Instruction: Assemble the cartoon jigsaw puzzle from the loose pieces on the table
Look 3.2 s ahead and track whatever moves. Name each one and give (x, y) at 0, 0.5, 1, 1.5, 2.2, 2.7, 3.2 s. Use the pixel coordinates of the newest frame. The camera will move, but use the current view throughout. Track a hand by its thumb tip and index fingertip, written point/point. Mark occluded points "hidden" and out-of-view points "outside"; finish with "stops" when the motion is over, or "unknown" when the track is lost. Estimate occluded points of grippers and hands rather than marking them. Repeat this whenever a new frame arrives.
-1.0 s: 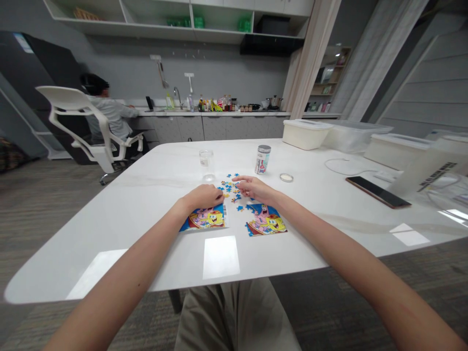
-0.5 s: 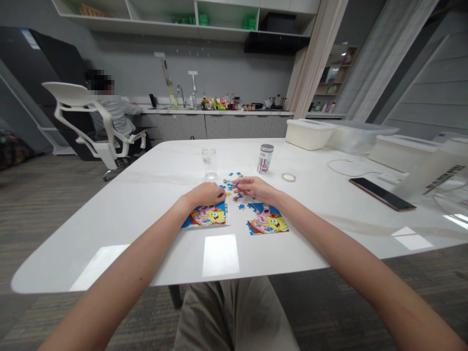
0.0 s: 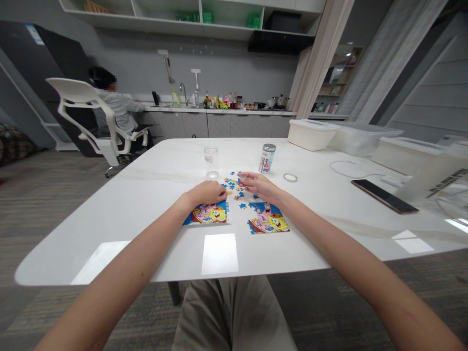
left hand: (226, 194)/(219, 198) (237, 195)/(231, 198) (239, 205)/(242, 204) (238, 208)/(238, 207) (234, 208)/(233, 204) (238, 211)/(238, 207) (237, 199)/(236, 202)

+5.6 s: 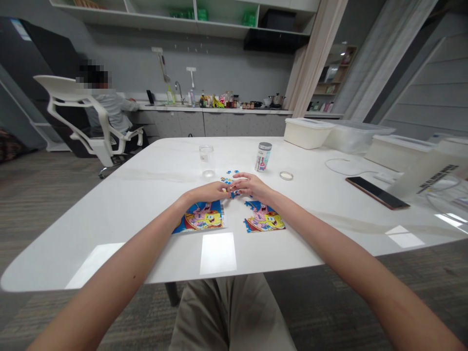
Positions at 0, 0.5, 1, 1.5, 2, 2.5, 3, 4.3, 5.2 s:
left hand: (231, 198)/(232, 200) (234, 195)/(231, 195) (237, 193)/(234, 195) (238, 192)/(230, 202) (209, 190)/(196, 187) (202, 189)/(194, 196) (205, 189)/(200, 196) stops
right hand: (236, 189)/(234, 179) (232, 189)/(233, 181) (233, 187)/(234, 179) (233, 184)/(235, 178) (237, 185)/(239, 174) (239, 181)/(239, 175) (244, 185)/(244, 179) stops

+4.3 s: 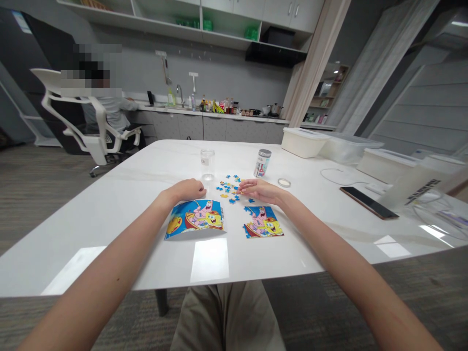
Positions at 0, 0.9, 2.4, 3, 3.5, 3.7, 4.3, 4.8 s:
right hand: (242, 194)/(241, 187) (244, 195)/(241, 185) (241, 192)/(241, 186) (241, 192)/(240, 195) (248, 199)/(243, 196) (247, 197)/(244, 195) (249, 195)/(243, 198) (246, 197)/(241, 198)

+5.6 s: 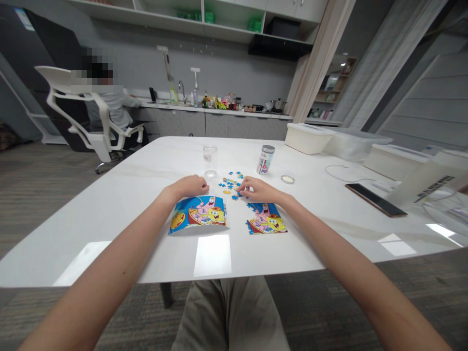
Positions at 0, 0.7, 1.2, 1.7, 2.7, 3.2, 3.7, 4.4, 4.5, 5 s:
blue jigsaw piece: (222, 185) (222, 185) (222, 185) (222, 185) (221, 184) (217, 185) (213, 187) (212, 188) (211, 187) (220, 180)
left hand: (207, 188)/(201, 193) (207, 188)/(201, 193) (207, 188)/(201, 194) (207, 187)/(204, 189) (210, 189)/(217, 185) (211, 188)/(215, 184) (212, 190)/(212, 187) (209, 192)/(209, 190) (211, 192)/(209, 191) (221, 183)/(219, 188)
right hand: (241, 193)/(237, 194) (248, 183)/(245, 186) (258, 185)/(252, 187) (254, 187)/(250, 188) (251, 184)/(246, 185) (251, 182)/(243, 182) stops

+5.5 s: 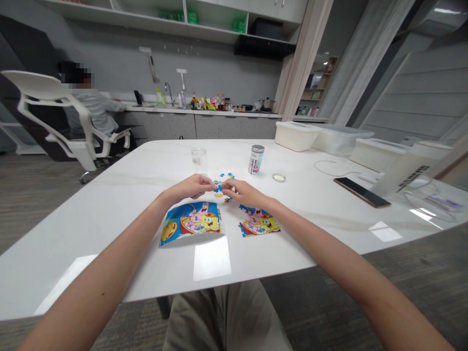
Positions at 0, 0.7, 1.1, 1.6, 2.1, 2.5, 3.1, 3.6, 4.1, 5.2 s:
blue jigsaw piece: (219, 187) (229, 186) (243, 189) (241, 191) (240, 193) (242, 196) (242, 196) (242, 196) (242, 197) hidden
left hand: (220, 189)/(214, 194) (217, 192)/(212, 196) (215, 196)/(213, 195) (214, 198)/(216, 197) (215, 198)/(216, 198) (215, 198)/(215, 198) (215, 197)/(215, 198) (215, 198)/(216, 198) stops
right hand: (223, 192)/(221, 192) (230, 185)/(229, 190) (245, 186)/(243, 189) (244, 192)/(243, 194) (244, 195)/(241, 194) (246, 195)/(242, 196) (247, 195)/(242, 197) (248, 195)/(242, 195) (248, 196)/(241, 197) (252, 188)/(248, 190)

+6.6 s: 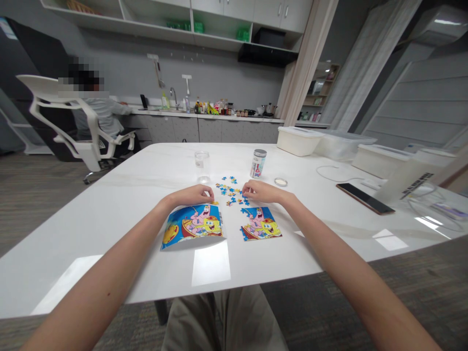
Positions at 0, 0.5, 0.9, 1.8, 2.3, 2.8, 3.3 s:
right hand: (245, 195)/(243, 195) (251, 194)/(245, 195) (260, 189)/(255, 189) (242, 191)/(240, 191) (236, 195)/(231, 196) (231, 207)/(229, 206) (237, 208)/(229, 212)

